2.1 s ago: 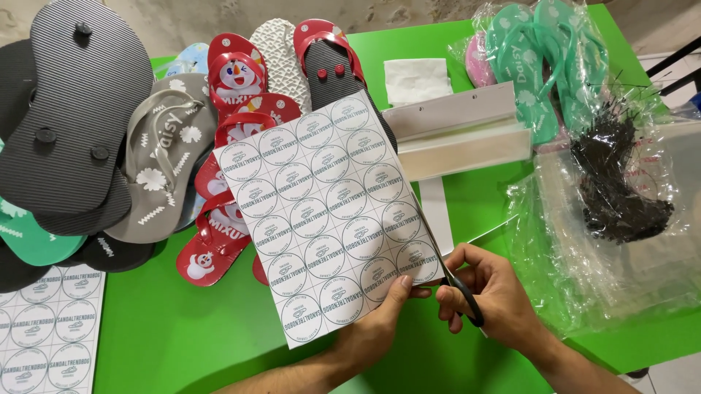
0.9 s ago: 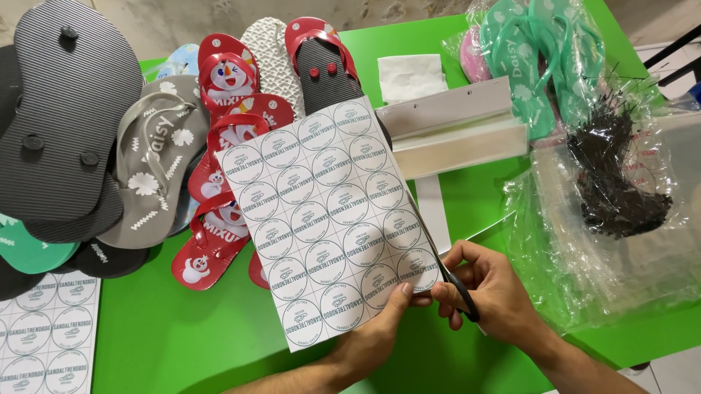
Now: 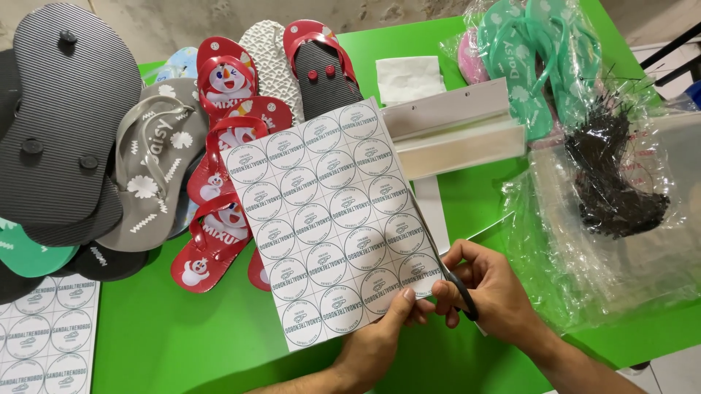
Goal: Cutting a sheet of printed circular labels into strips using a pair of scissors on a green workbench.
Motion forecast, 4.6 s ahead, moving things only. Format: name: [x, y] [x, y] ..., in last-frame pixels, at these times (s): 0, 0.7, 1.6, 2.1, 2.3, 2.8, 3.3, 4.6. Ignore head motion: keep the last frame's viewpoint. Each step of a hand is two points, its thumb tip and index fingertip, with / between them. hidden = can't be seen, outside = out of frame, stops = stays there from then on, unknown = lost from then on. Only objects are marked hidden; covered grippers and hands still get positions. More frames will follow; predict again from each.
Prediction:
sheet of printed circular labels: [332, 222] [334, 225] [337, 232] [340, 236] [340, 236] [340, 236] [344, 239] [354, 248]
left hand: [407, 290]/[428, 311] [410, 289]/[432, 313] [418, 296]/[435, 308] [420, 300]/[439, 321] [421, 301]/[437, 312] [422, 301]/[438, 317] [426, 306]/[440, 319] [433, 317]/[444, 336]

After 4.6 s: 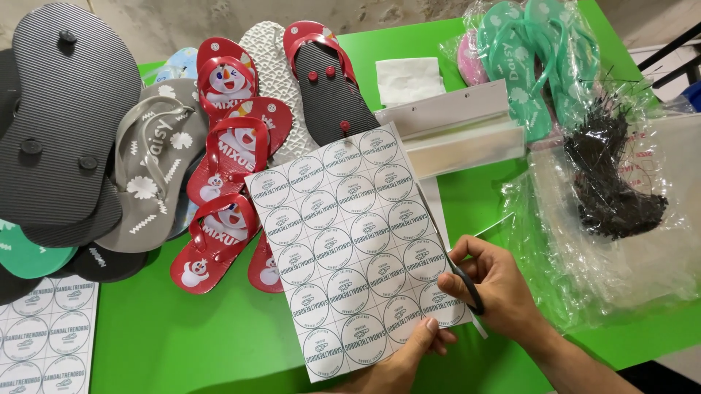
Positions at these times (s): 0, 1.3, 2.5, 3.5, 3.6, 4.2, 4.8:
sheet of printed circular labels: [355, 250] [359, 259] [365, 259] [356, 244] [355, 247] [362, 248] [345, 269]
right hand: [438, 282]/[455, 272] [439, 279]/[454, 271] [440, 278]/[456, 268] [436, 276]/[452, 265] [434, 278]/[454, 265] [439, 296]/[456, 274] [446, 312]/[449, 281]

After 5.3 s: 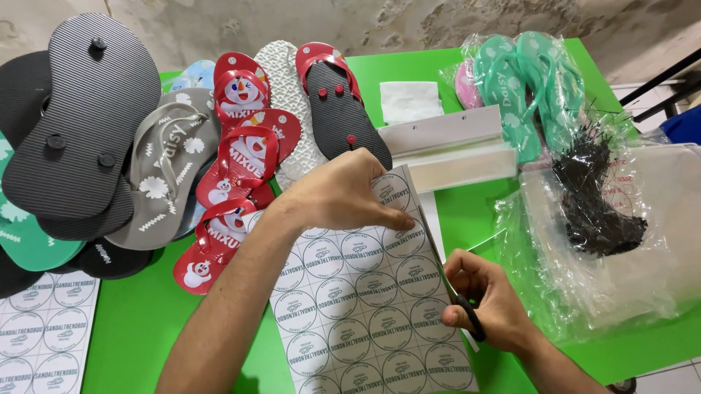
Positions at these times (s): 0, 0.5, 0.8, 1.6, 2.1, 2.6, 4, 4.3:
sheet of printed circular labels: [361, 290] [367, 298] [367, 299] [365, 296] [366, 294] [372, 307] [381, 312] [380, 313]
left hand: [415, 230]/[364, 203] [418, 237]/[372, 212] [418, 238]/[371, 212] [416, 236]/[367, 208] [416, 235]/[367, 206] [428, 250]/[387, 231] [441, 265]/[393, 236] [440, 265]/[391, 231]
right hand: [439, 317]/[450, 291] [445, 313]/[451, 291] [444, 313]/[450, 291] [442, 313]/[459, 294] [443, 313]/[464, 295] [449, 314]/[461, 294] [452, 310]/[464, 294] [453, 310]/[462, 294]

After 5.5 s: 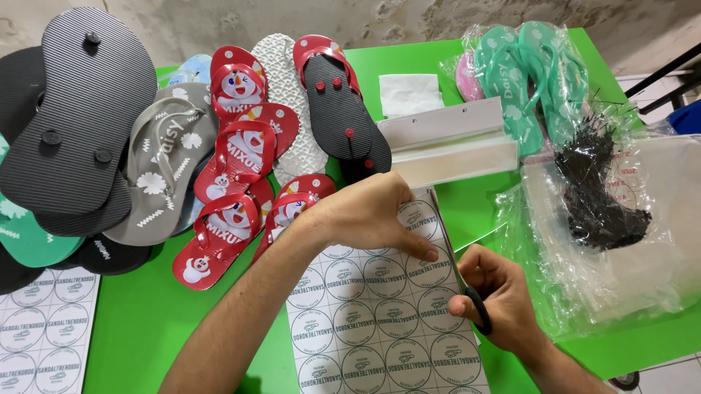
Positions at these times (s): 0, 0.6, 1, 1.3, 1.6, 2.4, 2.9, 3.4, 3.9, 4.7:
sheet of printed circular labels: [378, 309] [376, 306] [374, 292] [369, 271] [362, 254] [399, 249] [392, 240] [394, 212] [344, 177] [348, 194]
black-handled scissors: [460, 280] [461, 272] [466, 255] [470, 247] [489, 246] [557, 224] [537, 216] [526, 218] [473, 280] [402, 317]
left hand: [438, 260]/[393, 234] [434, 252]/[413, 225] [418, 222]/[374, 218] [401, 193]/[358, 200] [390, 169]/[344, 177] [322, 250]/[337, 231] [322, 262]/[334, 241] [313, 256]/[322, 249] [291, 231]/[298, 214] [338, 269]/[330, 233]
right hand: [451, 306]/[465, 287] [447, 298]/[469, 284] [463, 284]/[455, 268] [475, 274]/[452, 262] [458, 278]/[466, 254] [504, 238]/[524, 224] [488, 235]/[508, 220] [477, 239]/[504, 219] [459, 314]/[455, 280] [417, 361]/[405, 333]

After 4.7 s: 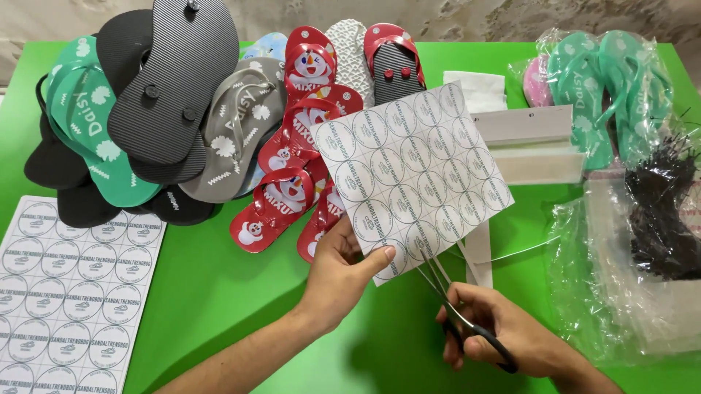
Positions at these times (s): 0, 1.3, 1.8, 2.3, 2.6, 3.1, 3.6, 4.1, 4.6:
sheet of printed circular labels: [412, 180] [426, 190] [427, 191] [427, 190] [427, 189] [429, 196] [425, 195] stops
left hand: [393, 250]/[386, 215] [427, 275]/[425, 272] [429, 276]/[427, 273] [428, 276]/[427, 273] [427, 275]/[429, 271] [411, 264]/[414, 274] [412, 262]/[418, 272] [412, 262]/[418, 267] [412, 261]/[419, 267]
right hand: [466, 351]/[447, 325] [447, 344]/[441, 319] [449, 344]/[440, 319] [447, 346]/[448, 324] [444, 347]/[450, 327] [445, 346]/[450, 328] stops

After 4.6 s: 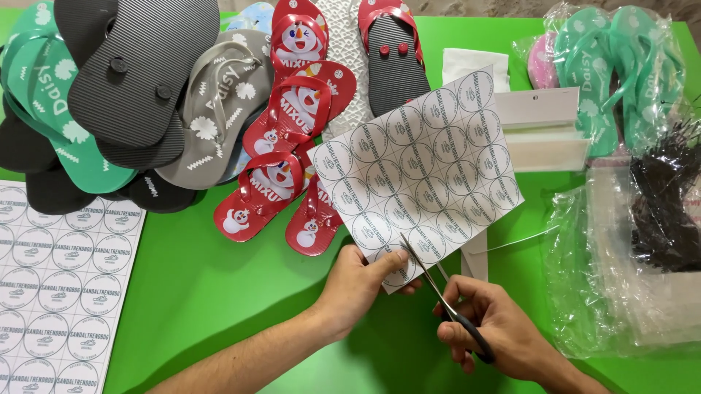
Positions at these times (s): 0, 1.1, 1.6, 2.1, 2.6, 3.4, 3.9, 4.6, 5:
sheet of printed circular labels: [417, 178] [416, 176] [417, 174] [417, 174] [411, 177] [383, 158] [331, 150] [363, 146] [364, 147]
black-handled scissors: [438, 294] [438, 295] [439, 295] [440, 296] [442, 296] [453, 306] [467, 293] [472, 283] [446, 304]
left hand: [406, 252]/[414, 257] [396, 244]/[394, 264] [397, 243]/[393, 263] [397, 243]/[397, 263] [377, 229]/[388, 220] [369, 212]/[337, 240] [364, 215]/[359, 211] [389, 233]/[391, 227] [394, 233]/[396, 227]
right hand: [435, 334]/[447, 319] [436, 337]/[445, 320] [436, 336]/[447, 319] [435, 336]/[447, 319] [437, 338]/[451, 320] [452, 355]/[454, 325] [455, 328]/[463, 302] [470, 329]/[459, 300] [450, 344]/[440, 320]

